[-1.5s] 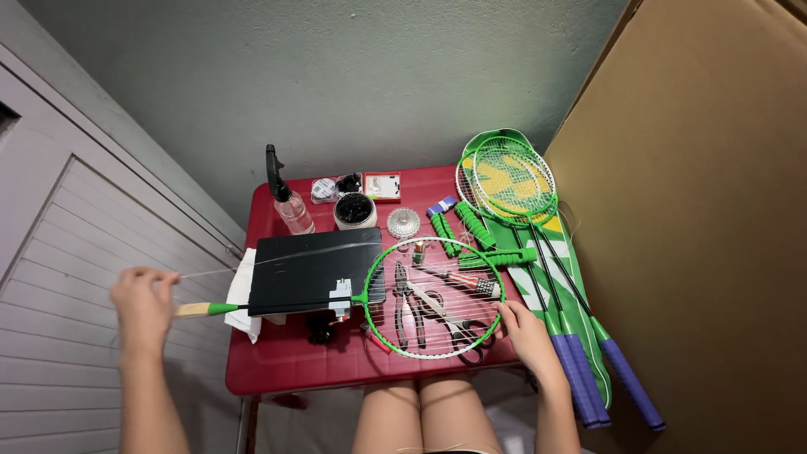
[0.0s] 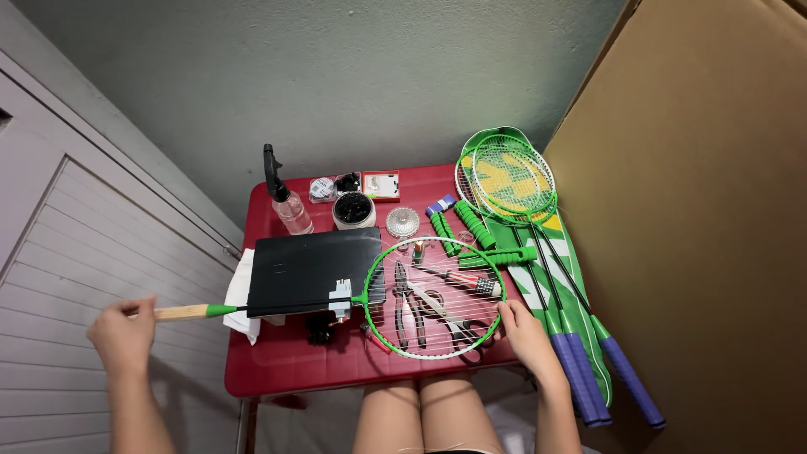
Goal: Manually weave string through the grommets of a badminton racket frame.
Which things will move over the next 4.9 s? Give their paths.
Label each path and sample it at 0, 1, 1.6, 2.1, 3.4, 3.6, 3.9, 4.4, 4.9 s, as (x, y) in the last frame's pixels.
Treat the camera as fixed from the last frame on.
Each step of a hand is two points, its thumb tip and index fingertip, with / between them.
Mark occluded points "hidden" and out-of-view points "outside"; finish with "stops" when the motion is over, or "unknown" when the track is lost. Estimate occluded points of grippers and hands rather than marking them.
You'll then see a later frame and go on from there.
thin white racket string: (189, 298) (306, 241) (328, 234) (347, 241) (337, 235) (271, 247) (304, 240) (336, 250) (295, 239)
left hand: (154, 294)/(133, 302) (285, 238)/(282, 240) (298, 256)/(287, 235) (359, 242)/(350, 244) (331, 235)/(326, 235) (233, 252)/(227, 255) (264, 252)/(253, 226) (384, 242)/(377, 239) (259, 255)/(251, 252)

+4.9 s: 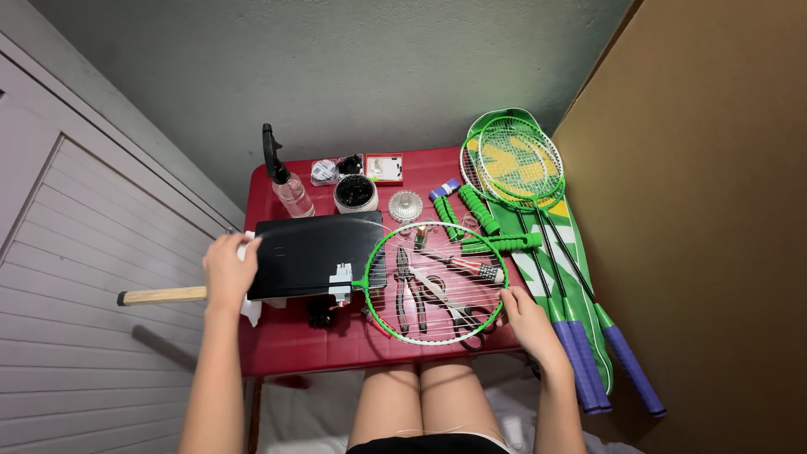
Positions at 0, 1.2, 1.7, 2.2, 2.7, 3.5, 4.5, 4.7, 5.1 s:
thin white racket string: (296, 224) (340, 231) (335, 238) (342, 227) (377, 224) (346, 234) stops
left hand: (260, 240)/(252, 237) (340, 228)/(326, 234) (328, 236)/(315, 244) (343, 237)/(340, 189) (392, 238)/(389, 217) (389, 219)/(392, 213) (391, 222)/(395, 216) (399, 222)/(398, 219) (404, 225)/(401, 218)
right hand: (502, 293)/(499, 301) (493, 247)/(493, 247) (493, 248)/(495, 247) (408, 250)/(408, 229) (397, 232)/(397, 223) (439, 212)/(431, 207) (430, 218)/(429, 213) (413, 232)/(421, 230) (414, 237)/(422, 235)

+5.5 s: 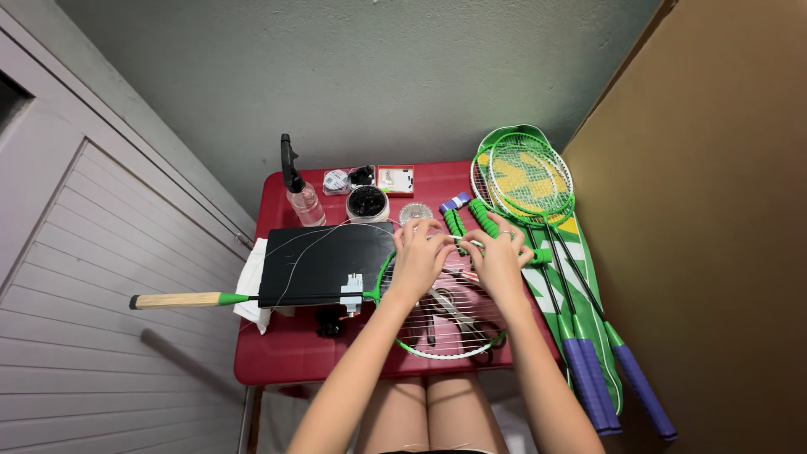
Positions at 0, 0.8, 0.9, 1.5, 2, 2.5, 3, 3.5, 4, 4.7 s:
thin white racket string: (347, 224) (353, 222) (353, 222) (352, 224) (355, 227) (388, 237) (467, 227) (393, 237) (380, 232) (402, 241)
left hand: (452, 249)/(449, 243) (453, 250)/(448, 253) (454, 249)/(448, 252) (456, 250)/(450, 254) (459, 251)/(453, 250) (410, 259)/(398, 247) (345, 259)/(326, 253) (234, 266)/(200, 238) (143, 258)/(139, 249) (391, 264)/(387, 272)
right hand: (463, 246)/(467, 244) (484, 241)/(490, 231) (483, 240)/(488, 231) (482, 242)/(484, 236) (462, 238)/(466, 239) (540, 191)/(538, 195) (652, 145)/(654, 147) (651, 165)/(654, 170) (616, 182)/(617, 179) (467, 236)/(458, 231)

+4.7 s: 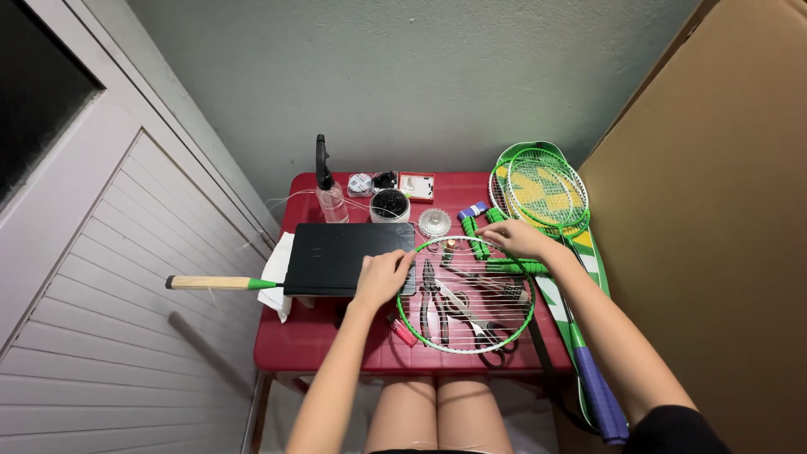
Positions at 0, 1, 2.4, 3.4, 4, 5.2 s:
thin white racket string: (422, 236) (424, 232) (483, 237) (491, 237) (457, 239) (420, 234)
left hand: (412, 255)/(407, 264) (410, 256)/(400, 271) (409, 258)/(399, 273) (411, 257)/(401, 272) (409, 257)/(400, 271) (182, 238)/(178, 236)
right hand: (485, 236)/(477, 230) (499, 222)/(486, 212) (578, 215)/(576, 218) (597, 206)/(602, 207) (493, 235)/(487, 231) (494, 241)/(487, 227)

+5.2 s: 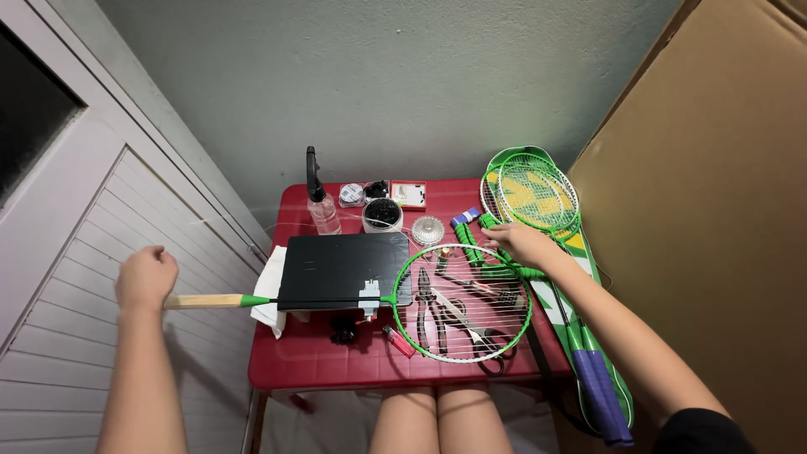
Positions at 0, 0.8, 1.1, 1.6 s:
thin white racket string: (416, 242) (476, 242) (518, 237) (466, 241)
left hand: (172, 254)/(168, 252) (390, 263)/(379, 272) (405, 269)/(395, 269) (403, 269)/(397, 277)
right hand: (490, 247)/(483, 233) (508, 240)/(506, 241) (582, 223)/(582, 228) (476, 244)/(470, 233)

